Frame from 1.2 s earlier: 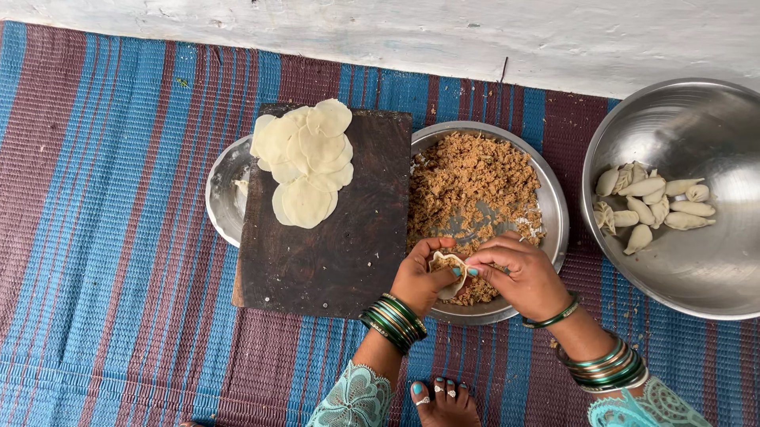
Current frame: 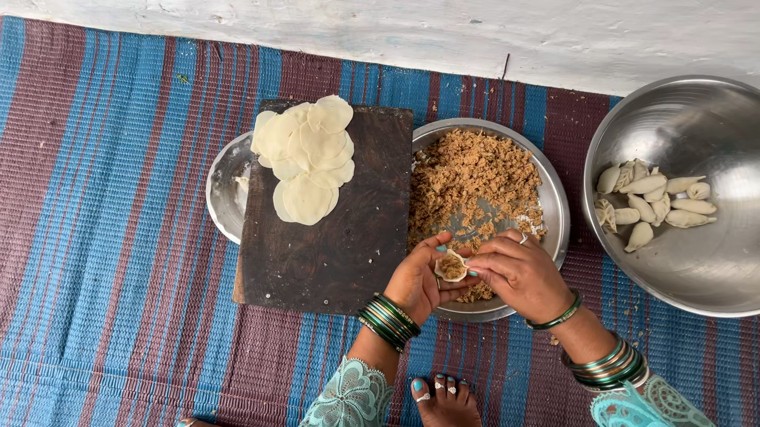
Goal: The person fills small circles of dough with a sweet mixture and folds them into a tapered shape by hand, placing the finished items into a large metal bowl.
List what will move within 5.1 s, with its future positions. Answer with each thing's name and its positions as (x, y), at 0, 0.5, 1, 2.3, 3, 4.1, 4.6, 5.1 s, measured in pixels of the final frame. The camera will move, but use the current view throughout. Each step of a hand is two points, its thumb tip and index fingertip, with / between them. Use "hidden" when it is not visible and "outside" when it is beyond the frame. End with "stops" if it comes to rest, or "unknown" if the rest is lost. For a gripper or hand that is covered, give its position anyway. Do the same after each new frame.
filled dough dumpling: (450, 267) (450, 271) (456, 281) (452, 279) (459, 275) (671, 164) stops
thin toothpick: hidden hidden hidden hidden hidden hidden (536, 198) (515, 219)
left hand: (440, 250)/(450, 233) (429, 235)/(454, 238) (440, 242)/(459, 244) (424, 238)/(448, 248) (469, 286)/(460, 267) (306, 165)/(296, 153) (322, 101)/(314, 96) (332, 97)/(327, 80)
right hand: (475, 274)/(468, 264) (485, 278)/(465, 265) (472, 289)/(469, 280) (465, 286)/(462, 278) (471, 278)/(470, 269) (621, 202)/(619, 190) (556, 216)/(549, 203) (534, 229)/(526, 219)

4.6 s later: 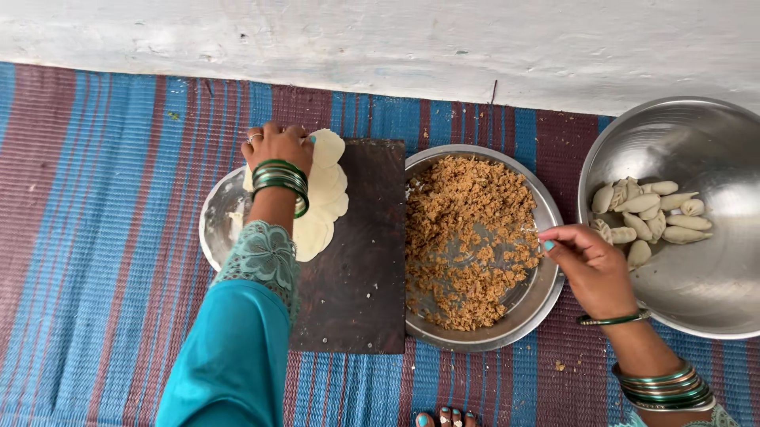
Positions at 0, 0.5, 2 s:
small bunch of dough circles: (322, 151) (323, 148) (401, 321)
thin toothpick: (530, 230) (510, 251) (486, 303)
left hand: (309, 140)/(301, 134) (319, 136)/(314, 119) (380, 298)/(407, 285)
right hand: (551, 248)/(543, 236) (530, 262)/(521, 251) (431, 347)/(418, 320)

